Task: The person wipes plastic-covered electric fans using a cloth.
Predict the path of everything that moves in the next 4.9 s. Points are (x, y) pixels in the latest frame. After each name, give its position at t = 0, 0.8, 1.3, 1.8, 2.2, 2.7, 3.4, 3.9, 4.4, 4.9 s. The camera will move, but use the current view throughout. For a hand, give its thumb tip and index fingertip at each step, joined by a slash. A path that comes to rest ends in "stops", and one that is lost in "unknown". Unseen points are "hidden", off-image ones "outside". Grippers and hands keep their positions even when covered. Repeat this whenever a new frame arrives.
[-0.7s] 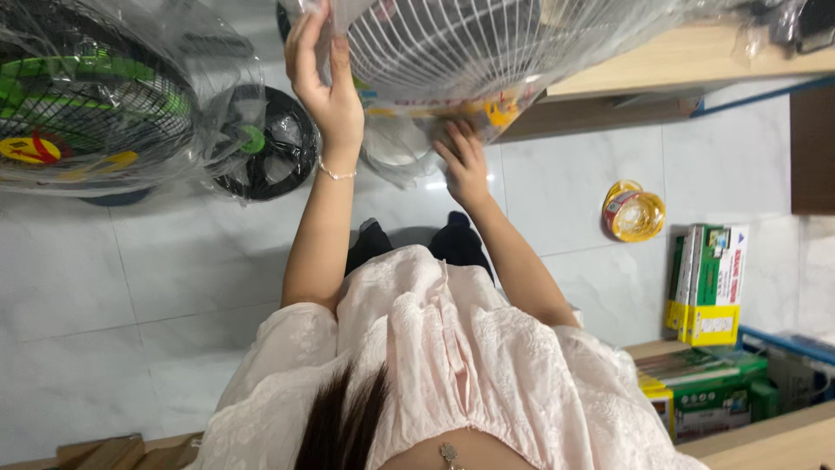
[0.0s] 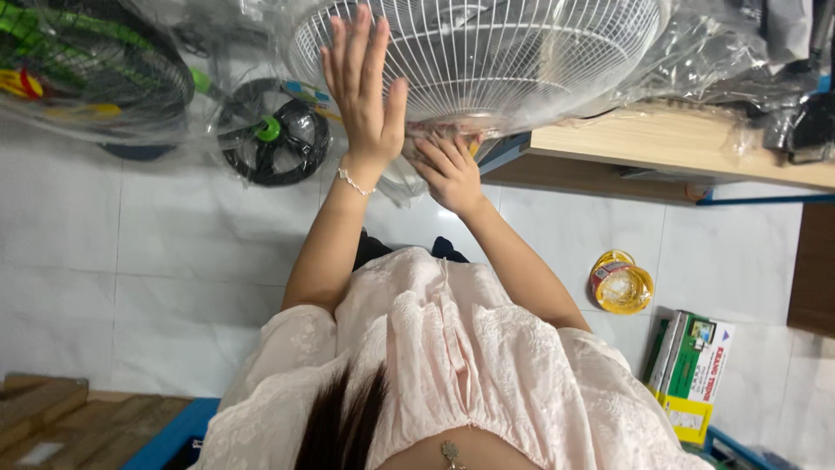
grey cloth: (433, 141) (472, 150) (550, 80) (564, 143) (511, 143) (617, 82) (577, 121) (453, 219) (488, 120) (470, 164)
left hand: (399, 81)/(380, 26) (456, 103)/(451, 58) (484, 94)/(476, 55) (504, 100)/(498, 67) (563, 91)/(584, 49) (558, 91)/(601, 61) (582, 81)/(606, 53) (584, 70)/(609, 37) (419, 144)/(395, 122) (412, 116)/(371, 97)
right hand: (428, 169)/(413, 159) (472, 176)/(467, 168) (523, 106)/(530, 94) (558, 171)/(563, 153) (493, 150)/(496, 137) (587, 108)/(650, 90) (562, 140)/(605, 118) (447, 194)/(448, 173) (478, 152)/(488, 148) (477, 181)/(467, 177)

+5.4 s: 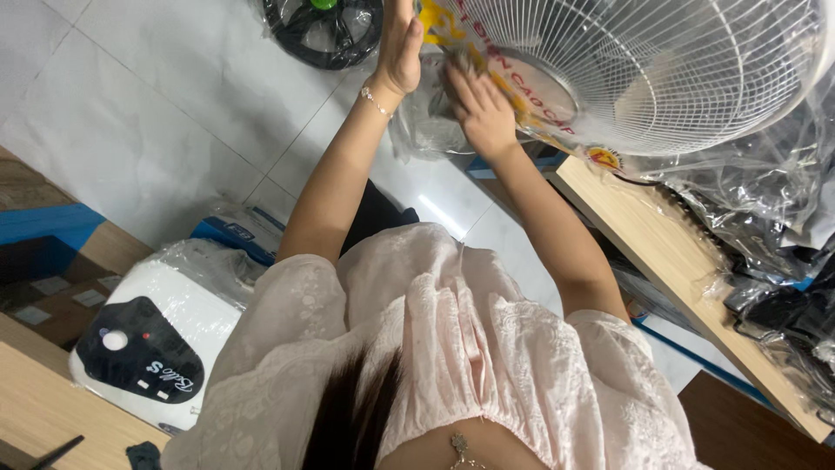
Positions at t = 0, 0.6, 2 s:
grey cloth: (462, 72) (481, 1) (498, 157)
right hand: (464, 107)/(456, 85) (449, 53)/(436, 27) (480, 169)/(490, 144)

